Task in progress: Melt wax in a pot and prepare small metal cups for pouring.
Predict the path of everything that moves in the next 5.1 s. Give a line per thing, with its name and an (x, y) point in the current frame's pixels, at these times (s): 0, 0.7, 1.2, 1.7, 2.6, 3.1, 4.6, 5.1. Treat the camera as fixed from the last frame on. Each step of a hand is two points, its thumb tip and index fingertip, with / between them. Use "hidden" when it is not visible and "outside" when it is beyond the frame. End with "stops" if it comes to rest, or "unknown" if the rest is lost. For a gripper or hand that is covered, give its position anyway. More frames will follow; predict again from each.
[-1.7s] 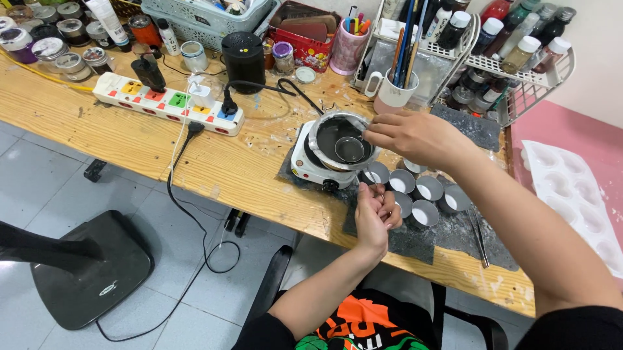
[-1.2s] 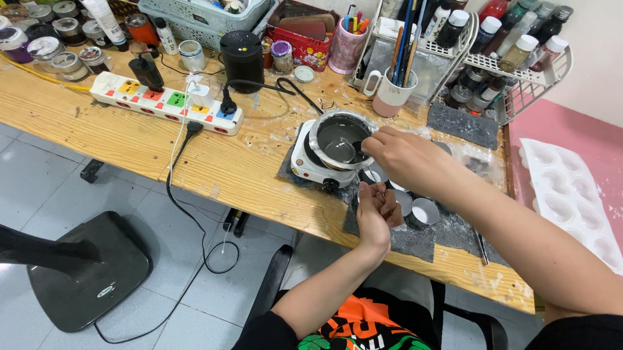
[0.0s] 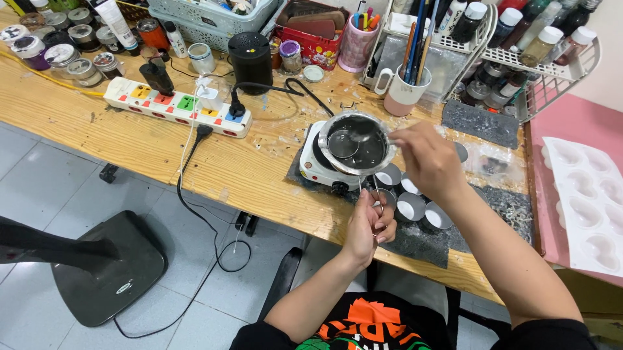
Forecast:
metal spoon: (370, 138) (377, 139) (383, 143) (381, 138) (380, 147) (388, 140) (376, 144) (374, 147)
small metal cup: (343, 144) (355, 143) (345, 147) (354, 142) (346, 152) (348, 154) (354, 152) (356, 152)
right hand: (401, 136)/(397, 133) (384, 131)/(383, 131) (421, 118)/(407, 129) (407, 133)/(396, 134) (405, 127)/(392, 136) (429, 126)/(416, 130) (394, 147)/(392, 145) (385, 154)/(386, 152)

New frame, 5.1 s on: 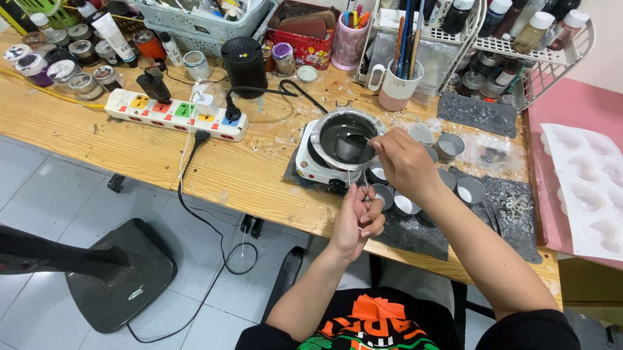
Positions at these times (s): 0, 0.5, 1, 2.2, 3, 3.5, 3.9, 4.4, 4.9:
metal spoon: (364, 142) (379, 141) (377, 130) (390, 135) stops
metal tweezers: (493, 218) (493, 218) (493, 218) (493, 218) (465, 153) (432, 153) (408, 153) (379, 153) (391, 162)
small metal cup: (349, 148) (340, 147) (349, 141) (338, 142) (338, 142) (338, 142) (335, 142) (354, 148) (363, 151)
right hand: (374, 148)/(375, 146) (412, 116)/(398, 128) (395, 136)/(396, 134) (498, 199)/(506, 196) (446, 157)/(451, 143) (358, 135)/(369, 123) (362, 130)/(373, 130) (389, 165)/(393, 162) (398, 172)/(403, 170)

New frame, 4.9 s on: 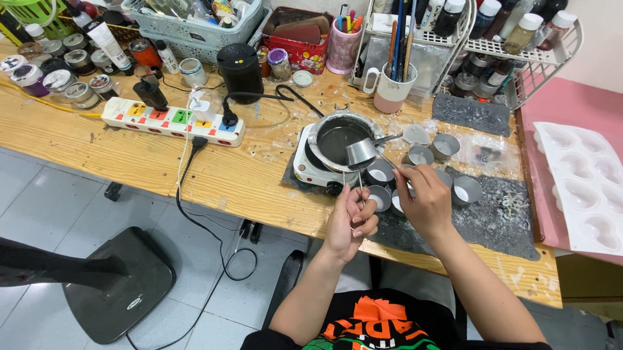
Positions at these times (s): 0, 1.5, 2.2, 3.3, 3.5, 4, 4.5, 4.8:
metal melting pot with wire handle: (346, 142) (347, 141) (346, 139) (357, 137) (360, 137) (360, 136) (353, 137) (349, 138)
metal tweezers: (388, 162) (391, 166) (401, 154) (506, 222) (495, 217) (482, 182) (444, 154) (446, 116)
small metal cup: (361, 153) (364, 153) (367, 142) (470, 216) (464, 215) stops
small metal cup: (420, 157) (420, 157) (420, 157) (420, 157) (420, 157) (420, 157) (419, 154) (412, 110)
right hand: (396, 172)/(400, 171) (395, 174)/(400, 174) (401, 157)/(406, 158) (511, 225)/(516, 225) (503, 222)/(510, 224) (487, 186)/(494, 186) (450, 158)/(455, 157) (452, 120)/(458, 119)

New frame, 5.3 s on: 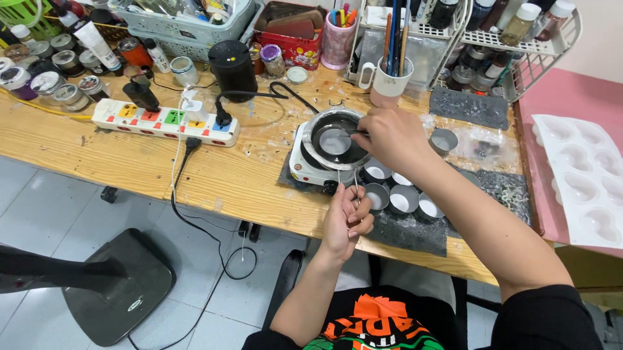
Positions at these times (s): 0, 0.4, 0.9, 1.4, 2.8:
metal melting pot with wire handle: (338, 139) (331, 135) (334, 135) (345, 133) (362, 131)
metal tweezers: (352, 134) (358, 149) (356, 143) stops
small metal cup: (335, 142) (323, 134) stops
left hand: (339, 183)/(360, 197) (329, 178)/(351, 193) (326, 179)/(348, 191) (327, 179)/(352, 189) (466, 197)/(450, 158)
right hand: (357, 139)/(367, 132) (370, 153)/(373, 142) (395, 151)/(400, 139) (433, 145)/(433, 128) (486, 157)/(482, 151)

